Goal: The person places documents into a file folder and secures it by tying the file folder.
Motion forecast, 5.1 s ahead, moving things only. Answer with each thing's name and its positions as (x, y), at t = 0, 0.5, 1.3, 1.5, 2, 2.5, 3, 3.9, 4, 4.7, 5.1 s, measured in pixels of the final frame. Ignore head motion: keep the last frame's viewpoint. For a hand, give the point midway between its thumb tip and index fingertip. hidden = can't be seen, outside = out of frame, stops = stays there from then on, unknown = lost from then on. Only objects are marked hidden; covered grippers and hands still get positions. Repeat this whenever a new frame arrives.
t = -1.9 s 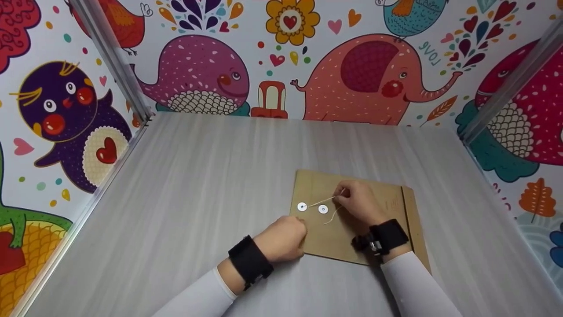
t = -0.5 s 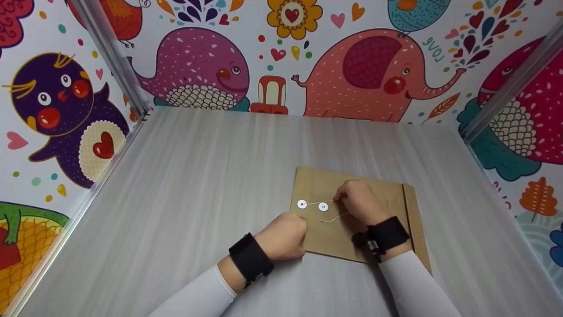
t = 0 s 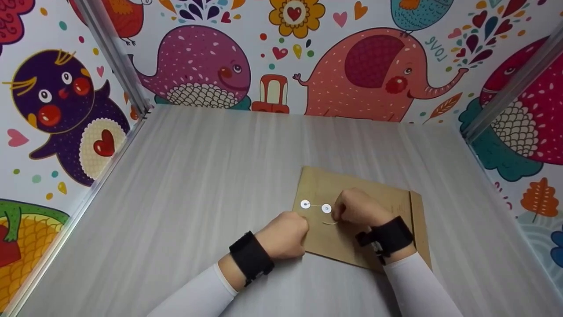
brown string-tie file folder: (359, 217) (353, 209) (353, 209) (353, 209) (354, 217) (355, 228) stops
right hand: (341, 221) (342, 226) (318, 226) (321, 205) (313, 207) (312, 216) (312, 220) stops

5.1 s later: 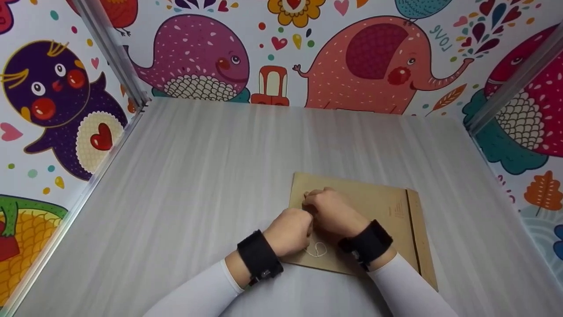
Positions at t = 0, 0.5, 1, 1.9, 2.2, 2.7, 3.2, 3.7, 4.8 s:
brown string-tie file folder: (356, 225) (356, 226) (353, 229) (353, 226) (352, 226) (349, 228) (345, 230) (368, 224) (376, 223)
left hand: (302, 240) (288, 226) (275, 214) (275, 235) (267, 224) (270, 204) (280, 203) (295, 232) (310, 246)
right hand: (310, 215) (311, 211) (310, 214) (311, 215) (311, 215) (306, 219) (302, 225) (326, 207) (325, 203)

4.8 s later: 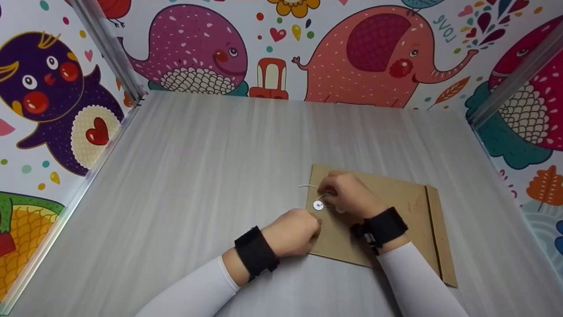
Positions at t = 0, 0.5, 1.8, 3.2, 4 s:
brown string-tie file folder: (376, 219) (376, 219) (362, 204) (360, 205) (337, 190)
left hand: (309, 242) (309, 242) (301, 240) (298, 238) (280, 221)
right hand: (324, 198) (329, 196) (352, 190) (327, 209) (332, 197)

